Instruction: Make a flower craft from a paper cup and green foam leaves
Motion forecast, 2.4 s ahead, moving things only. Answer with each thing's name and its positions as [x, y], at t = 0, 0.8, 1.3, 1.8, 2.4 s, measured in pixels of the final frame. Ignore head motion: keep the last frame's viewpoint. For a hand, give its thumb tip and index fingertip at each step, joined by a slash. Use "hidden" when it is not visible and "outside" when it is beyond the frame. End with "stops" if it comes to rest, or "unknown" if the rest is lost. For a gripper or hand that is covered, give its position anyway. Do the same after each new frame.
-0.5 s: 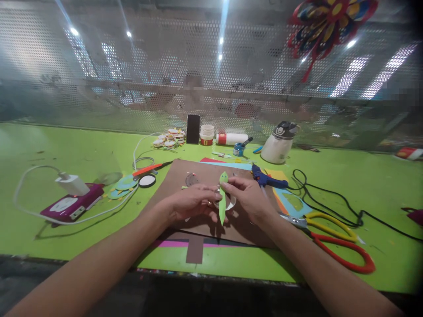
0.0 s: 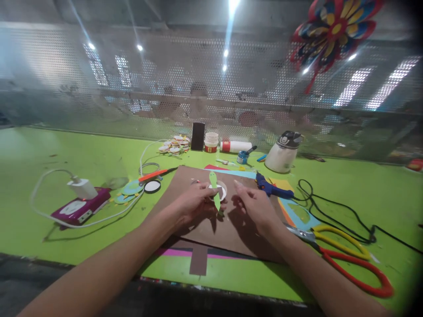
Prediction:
paper cup flower with green foam leaves: [215, 190] [213, 188] [202, 179] [180, 173] [152, 165]
left hand: [222, 191]/[222, 194] [219, 184]/[218, 190] [205, 175]/[204, 179] unknown
right hand: [231, 184]/[232, 205] [216, 202]/[222, 216] [217, 202]/[228, 219] [220, 208]/[227, 222] [221, 208]/[221, 218]

